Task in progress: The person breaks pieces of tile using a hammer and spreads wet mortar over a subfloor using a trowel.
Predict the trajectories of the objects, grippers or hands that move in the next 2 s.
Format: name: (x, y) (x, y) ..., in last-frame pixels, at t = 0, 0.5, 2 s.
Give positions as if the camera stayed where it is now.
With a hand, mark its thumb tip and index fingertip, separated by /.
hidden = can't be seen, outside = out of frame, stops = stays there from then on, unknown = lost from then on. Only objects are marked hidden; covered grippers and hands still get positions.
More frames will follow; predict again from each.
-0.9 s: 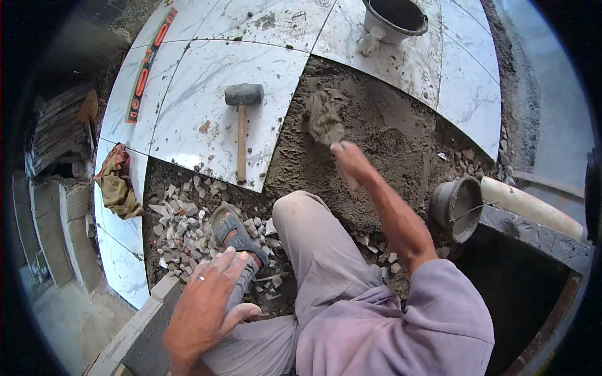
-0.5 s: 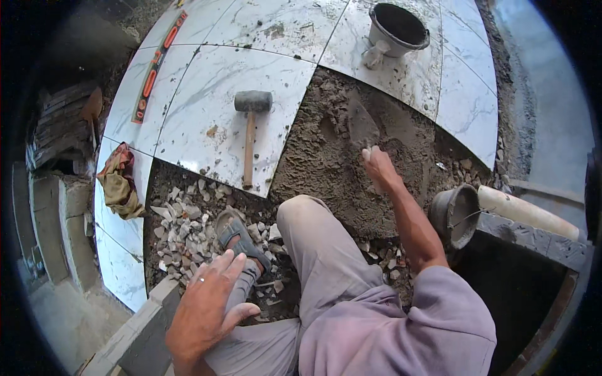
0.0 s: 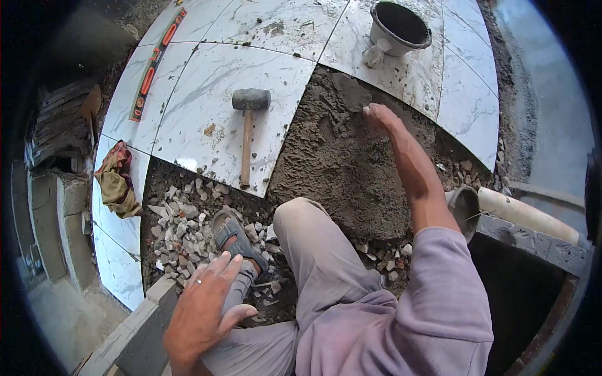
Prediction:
metal trowel with wooden handle: (356, 99) (350, 98) (307, 92)
left hand: (255, 313)/(236, 260) (259, 328)/(237, 270) unknown
right hand: (364, 108)/(371, 113) (354, 112)/(363, 120) (305, 99)/(304, 109)

